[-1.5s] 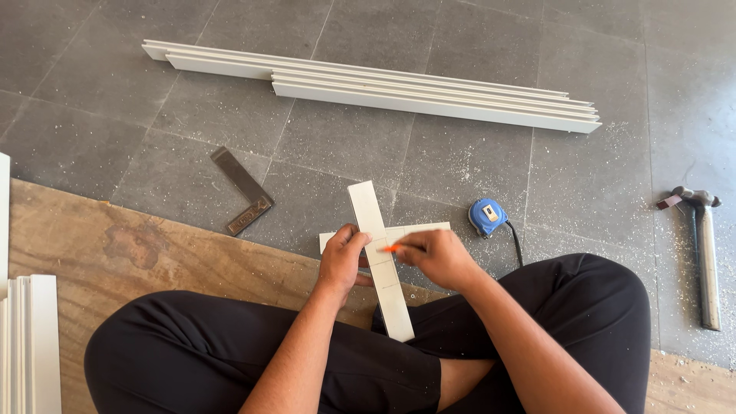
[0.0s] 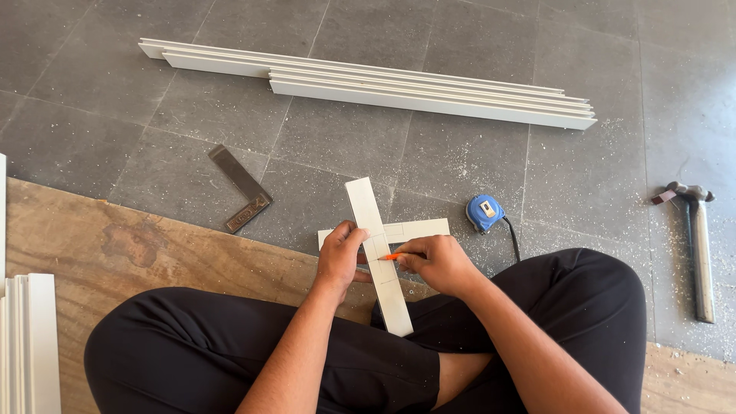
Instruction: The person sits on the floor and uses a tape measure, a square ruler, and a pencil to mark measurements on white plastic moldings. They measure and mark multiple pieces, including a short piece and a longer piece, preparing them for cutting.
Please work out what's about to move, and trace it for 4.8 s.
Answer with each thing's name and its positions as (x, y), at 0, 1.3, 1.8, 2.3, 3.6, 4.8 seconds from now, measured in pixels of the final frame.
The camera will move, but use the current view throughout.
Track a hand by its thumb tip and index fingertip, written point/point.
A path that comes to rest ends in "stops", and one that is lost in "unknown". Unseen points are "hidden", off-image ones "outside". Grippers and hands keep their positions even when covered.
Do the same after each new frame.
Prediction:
orange pencil: (392, 256) (396, 272) (423, 222) (425, 218) hidden (427, 159)
short white molding: (378, 256) (378, 256) (384, 255) (379, 254) (389, 178) (383, 228)
short white molding: (389, 233) (389, 233) (389, 233) (389, 233) (372, 227) (364, 193)
left hand: (365, 231)/(369, 237) (362, 231)/(368, 238) (371, 229)/(378, 227) (363, 225)/(369, 226) (337, 242)/(338, 222) (349, 213)/(336, 194)
right hand: (400, 258)/(397, 253) (406, 273)/(399, 269) (433, 226)/(423, 222) (432, 220)/(422, 216) (419, 198)/(422, 183) (413, 193)/(421, 161)

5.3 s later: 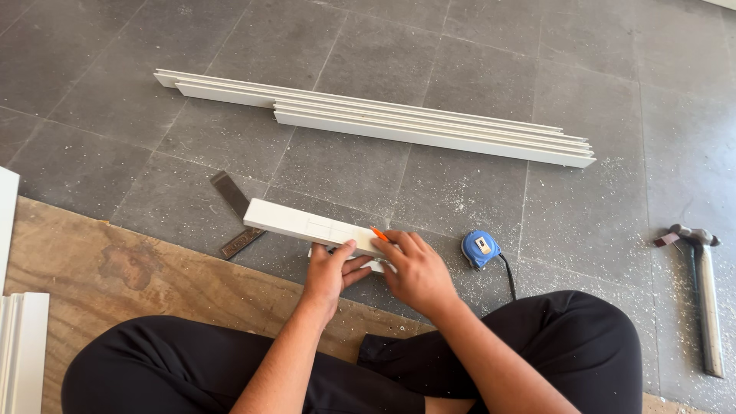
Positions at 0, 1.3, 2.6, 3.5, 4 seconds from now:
orange pencil: (381, 236) (371, 304) (389, 284) (371, 323) hidden
short white molding: (322, 230) (350, 291) (355, 300) (342, 289) (345, 293)
left hand: (349, 242)/(342, 233) (312, 253)/(338, 265) (311, 254)/(342, 274) (315, 250)/(333, 267) (311, 249)/(333, 269)
right hand: (383, 267)/(376, 240) (367, 307)/(370, 292) (391, 286)/(389, 281) (365, 324)/(371, 317) (396, 294)/(398, 294)

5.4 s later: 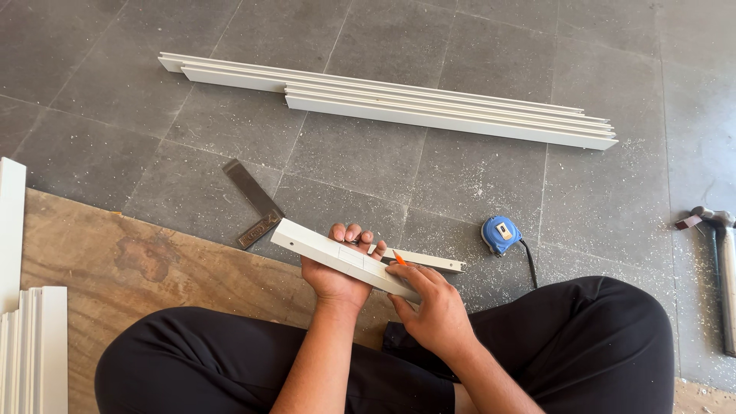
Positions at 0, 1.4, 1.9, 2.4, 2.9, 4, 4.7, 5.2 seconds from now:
orange pencil: (400, 260) hidden hidden (404, 299) (380, 319) hidden (397, 332) (395, 331)
short white molding: (408, 258) (410, 237) (384, 307) (370, 304) (363, 299) (370, 308) stops
short white molding: (351, 262) (407, 210) stops
left hand: (311, 233)/(336, 243) (403, 267)/(390, 262) (297, 242)/(338, 235) (302, 246)/(328, 256) (298, 252)/(325, 260) stops
right hand: (391, 298)/(391, 267) (465, 213)/(470, 205) (391, 289)/(376, 280) (404, 304)/(397, 287) (376, 320)/(374, 306) (405, 284)/(410, 280) (394, 337)/(390, 320) (392, 337)/(389, 319)

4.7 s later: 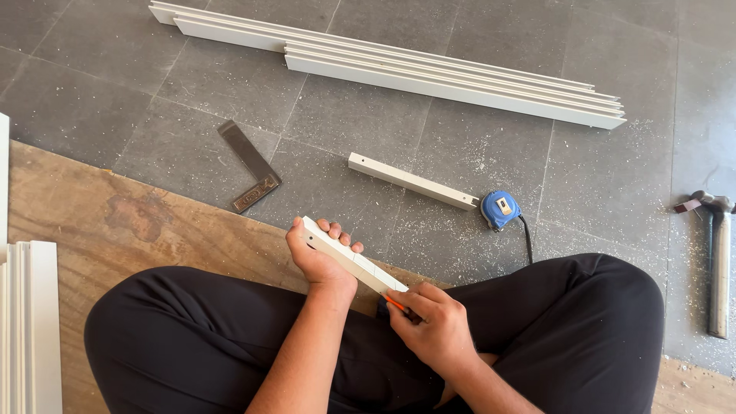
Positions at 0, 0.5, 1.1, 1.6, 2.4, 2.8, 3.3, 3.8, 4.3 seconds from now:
orange pencil: (396, 304) (394, 303) (433, 262) hidden hidden hidden hidden hidden hidden
short white molding: (370, 274) (370, 274) (374, 276) (359, 281) (353, 252) (386, 211) (393, 199) (424, 187) (364, 149)
short white molding: (414, 182) (414, 182) (414, 182) (414, 182) (414, 182) (414, 182) (414, 182) (429, 175) (364, 136)
left hand: (297, 222)/(322, 232) (296, 223)/(322, 232) (296, 221)/(324, 230) (293, 201)/(325, 220) (280, 195)/(308, 201) (350, 201)/(354, 197) (388, 216)/(394, 188) (393, 190)/(422, 164) (355, 169)/(343, 136)
right hand: (392, 308)/(389, 291) (390, 308)/(388, 291) (429, 263)/(428, 252) (403, 284)/(388, 280) (379, 297)/(386, 254) (422, 239)/(423, 217) (500, 184)/(503, 173) (510, 170)/(513, 162) (504, 173)/(503, 164)

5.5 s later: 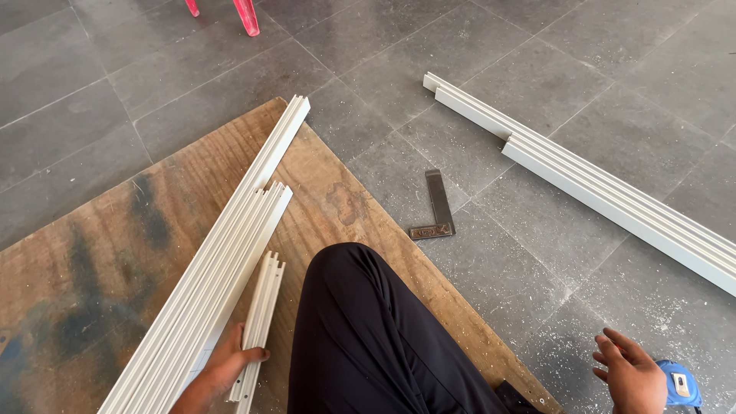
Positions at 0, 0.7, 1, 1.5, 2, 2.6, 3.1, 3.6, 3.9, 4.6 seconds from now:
orange pencil: hidden hidden hidden hidden hidden hidden hidden (712, 239) (696, 231) hidden
short white molding: (260, 334) (260, 303) (234, 299) hidden hidden hidden hidden hidden hidden hidden
short white molding: (250, 330) (251, 300) (226, 294) hidden hidden hidden hidden hidden hidden hidden
long white molding: (638, 228) (638, 228) (638, 228) (638, 228) (638, 228) (638, 228) (638, 228) (638, 228) (687, 255) (549, 279)
long white molding: (641, 216) (641, 216) (641, 216) (641, 216) (641, 216) (641, 216) (641, 216) (641, 216) (691, 247) (552, 271)
left hand: (267, 353)/(254, 328) (255, 335)/(228, 314) (274, 301)/(250, 276) (446, 229)/(438, 198) (485, 265)/(485, 238) (559, 304)/(562, 280) (468, 246)/(463, 228) (464, 241)/(457, 228) (479, 234)/(470, 226) (498, 242)/(507, 216)
right hand: (604, 339)/(608, 333) (609, 341)/(610, 333) (605, 326)/(612, 318) outside outside outside outside (686, 255)/(700, 240) (673, 251)/(686, 237) (578, 292)/(571, 272)

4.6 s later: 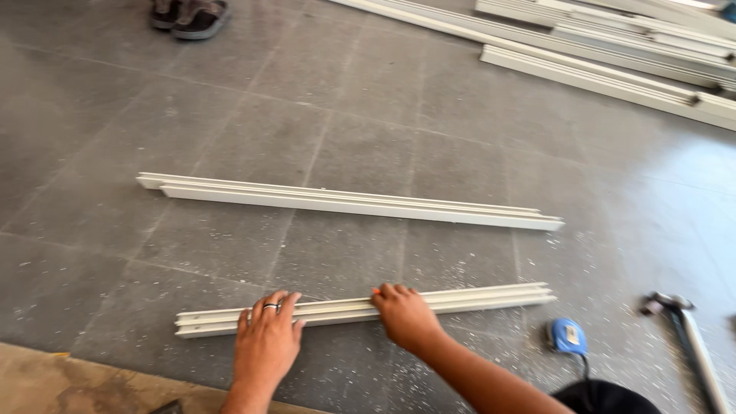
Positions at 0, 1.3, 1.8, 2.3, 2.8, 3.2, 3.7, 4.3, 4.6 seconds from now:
orange pencil: hidden (395, 315) (392, 302) (385, 313) (392, 298) (391, 295) (396, 293) hidden hidden
long white molding: (366, 315) (383, 328) (363, 320) (356, 334) (362, 326) (361, 325) (369, 325) (342, 311) (342, 311)
long white molding: (365, 305) (380, 319) (361, 307) (352, 315) (360, 306) (359, 305) (366, 298) (341, 292) (342, 292)
left hand: (301, 321)/(295, 289) (302, 314)/(294, 308) (288, 305)/(287, 297) (282, 327)/(276, 319) (301, 312)/(302, 300) (304, 316)/(303, 311) (332, 341)/(315, 298) (303, 328)/(295, 286) (302, 327)/(293, 287)
right hand: (391, 311)/(378, 297) (393, 321)/(393, 314) (404, 316)/(390, 310) (395, 328)/(388, 327) (407, 322)/(393, 312) (406, 321)/(392, 312) (400, 317)/(395, 307) (550, 298)/(550, 287) (528, 299)/(529, 291)

